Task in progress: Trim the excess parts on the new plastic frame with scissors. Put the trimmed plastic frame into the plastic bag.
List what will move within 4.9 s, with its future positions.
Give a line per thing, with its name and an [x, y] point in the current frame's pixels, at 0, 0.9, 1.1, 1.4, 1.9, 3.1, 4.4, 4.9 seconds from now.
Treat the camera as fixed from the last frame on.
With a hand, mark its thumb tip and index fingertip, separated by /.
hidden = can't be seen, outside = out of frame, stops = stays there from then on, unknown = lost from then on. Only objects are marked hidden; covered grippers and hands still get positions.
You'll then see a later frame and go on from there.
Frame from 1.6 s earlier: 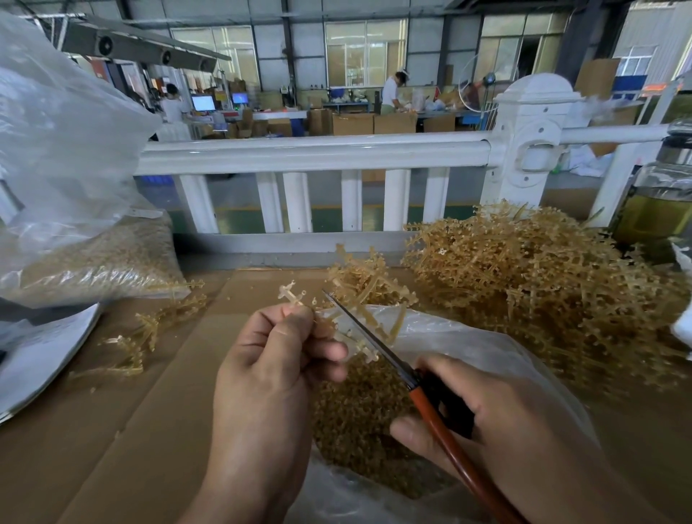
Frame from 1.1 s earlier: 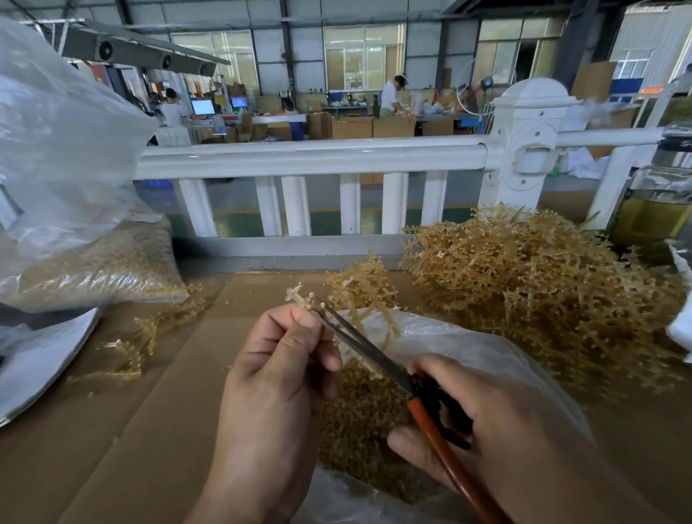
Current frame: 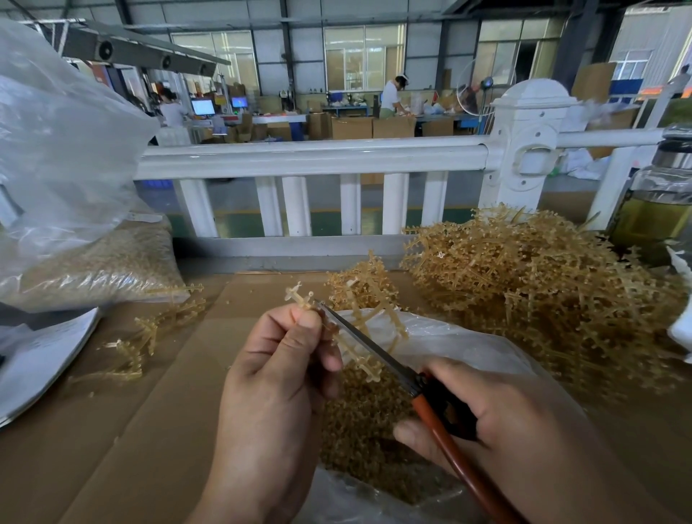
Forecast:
red-handled scissors: [418, 398] [418, 393] [418, 393] [418, 395] [413, 394] [518, 309] [553, 309] [505, 315]
amber plastic frame: [355, 330] [366, 329] [367, 330] [366, 331] [363, 331] [403, 360] [428, 371] [316, 277]
left hand: [311, 314]/[324, 330] [321, 317]/[329, 332] [322, 318]/[331, 335] [323, 321]/[332, 337] [320, 316]/[330, 332] [353, 348]/[368, 305] [378, 335]/[371, 330] [321, 309]/[314, 296]
right hand: [407, 451]/[395, 364] [408, 454]/[393, 378] [410, 451]/[391, 376] [407, 447]/[398, 371] [395, 451]/[383, 373] [474, 343]/[480, 289] [495, 348]/[489, 296] [478, 352]/[455, 298]

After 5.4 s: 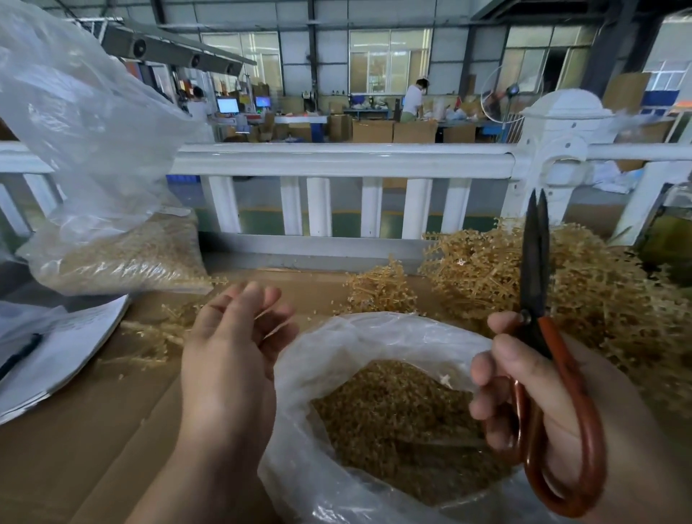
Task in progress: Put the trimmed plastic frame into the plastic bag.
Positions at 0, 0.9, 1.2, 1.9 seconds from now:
red-handled scissors: [533, 328] [444, 388] [439, 387] [593, 314]
amber plastic frame: [289, 294] [194, 320] stops
left hand: [251, 287]/[259, 285] [350, 328]/[356, 360] [344, 332]/[353, 364] [316, 301]/[330, 304]
right hand: [504, 361]/[474, 318] [413, 420]/[431, 342] [414, 425]/[423, 351] [615, 308]/[532, 320]

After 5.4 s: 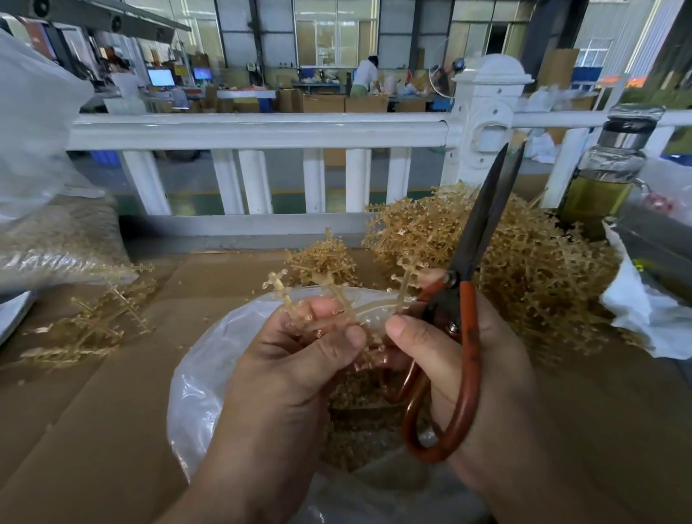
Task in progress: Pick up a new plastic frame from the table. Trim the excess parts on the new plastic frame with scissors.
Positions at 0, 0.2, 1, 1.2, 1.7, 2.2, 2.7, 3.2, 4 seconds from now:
red-handled scissors: hidden [459, 289] [439, 294] [429, 295] [398, 306] [371, 348] [370, 356] [370, 359] [373, 366]
amber plastic frame: [348, 308] [346, 308] [354, 333] [348, 349] [273, 310] [259, 301] [236, 298] [242, 304] [241, 312]
left hand: [370, 345]/[349, 300] [367, 352]/[353, 314] [386, 362]/[382, 350] [368, 350]/[362, 349] [274, 287]/[269, 298] [256, 278]/[239, 290] [246, 281]/[239, 282] [260, 289]/[253, 288] [269, 305]/[258, 303]

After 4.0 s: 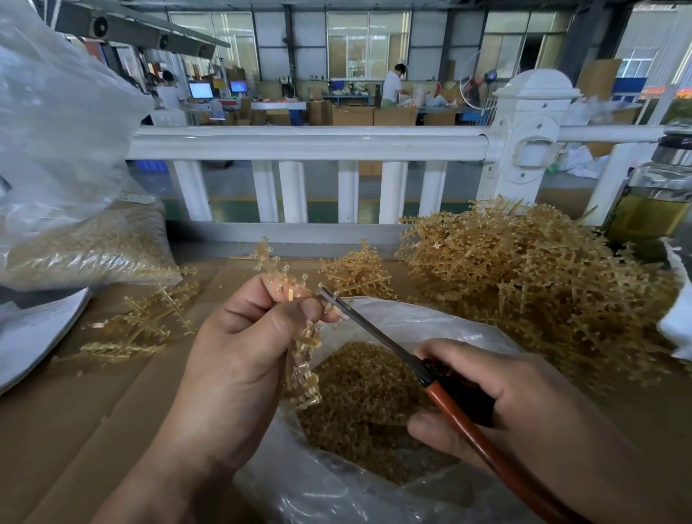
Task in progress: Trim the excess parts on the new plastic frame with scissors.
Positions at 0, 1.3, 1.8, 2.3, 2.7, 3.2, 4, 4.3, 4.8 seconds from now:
left hand: [326, 316]/[318, 315] [321, 317]/[315, 315] [321, 316]/[314, 314] [311, 304]/[315, 316] [308, 304]/[315, 316] [318, 316]/[321, 327] [322, 324]/[321, 325] [319, 318]/[318, 321] [317, 313]/[317, 318]
right hand: [416, 446]/[400, 355] [416, 434]/[402, 369] [413, 430]/[399, 366] [417, 432]/[398, 361] [410, 430]/[402, 357] [412, 435]/[405, 368] [418, 441]/[406, 362] [428, 441]/[409, 361] [428, 445]/[406, 358]

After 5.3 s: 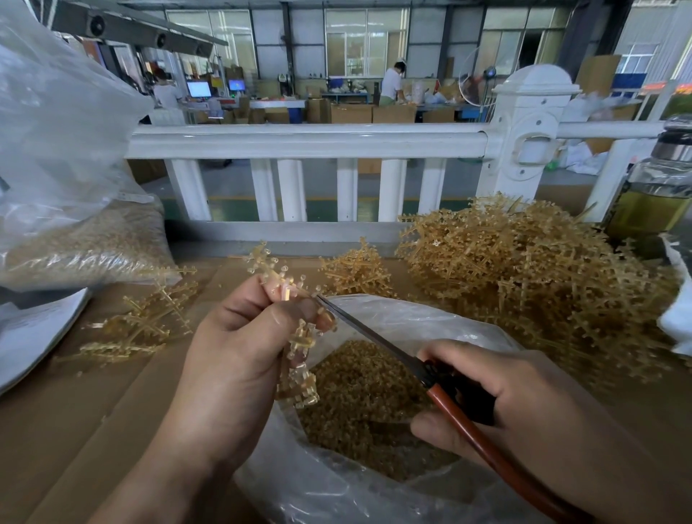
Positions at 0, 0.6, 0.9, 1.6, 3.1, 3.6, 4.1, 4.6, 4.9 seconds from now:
red-handled scissors: [435, 388] [436, 385] [436, 386] [435, 385] [437, 385] [435, 385] [432, 384] [434, 372] [429, 377]
amber plastic frame: [298, 322] [312, 330] [311, 329] [309, 330] [318, 337] [316, 335] [315, 337] [332, 334] [342, 345]
left hand: [313, 312]/[315, 313] [327, 329]/[334, 323] [325, 329]/[331, 322] [323, 327]/[330, 324] [333, 337]/[336, 331] [332, 337]/[336, 332] [333, 336]/[330, 334] [336, 302]/[324, 320] [339, 311]/[327, 317]
right hand: [420, 443]/[402, 363] [414, 431]/[407, 365] [417, 433]/[407, 372] [414, 437]/[404, 368] [418, 434]/[409, 369] [412, 428]/[412, 383] [410, 425]/[417, 386] [422, 411]/[412, 359] [416, 412]/[406, 361]

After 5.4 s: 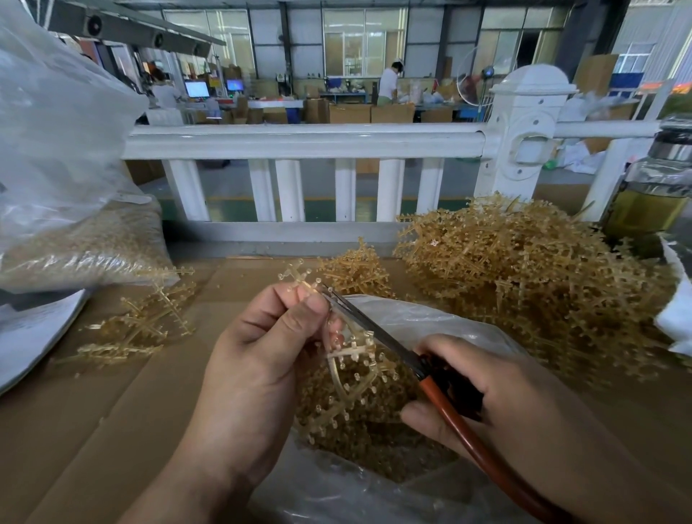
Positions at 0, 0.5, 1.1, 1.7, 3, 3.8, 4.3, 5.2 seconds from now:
red-handled scissors: [427, 380] [429, 380] [430, 377] [425, 377] [482, 311] [483, 317] [429, 371] [421, 375]
amber plastic frame: [338, 352] [338, 353] [338, 353] [338, 352] [323, 347] [329, 348] [330, 347] [340, 349]
left hand: [321, 302]/[321, 321] [322, 306]/[326, 322] [322, 302]/[324, 323] [329, 299]/[325, 325] [303, 297]/[308, 309] [306, 300]/[315, 308] [305, 293]/[314, 316] [322, 303]/[324, 317]
right hand: [405, 417]/[413, 366] [402, 417]/[418, 372] [410, 416]/[419, 370] [404, 418]/[418, 372] [478, 328]/[443, 314] [473, 339]/[437, 312] [411, 420]/[409, 342] [402, 426]/[412, 332]

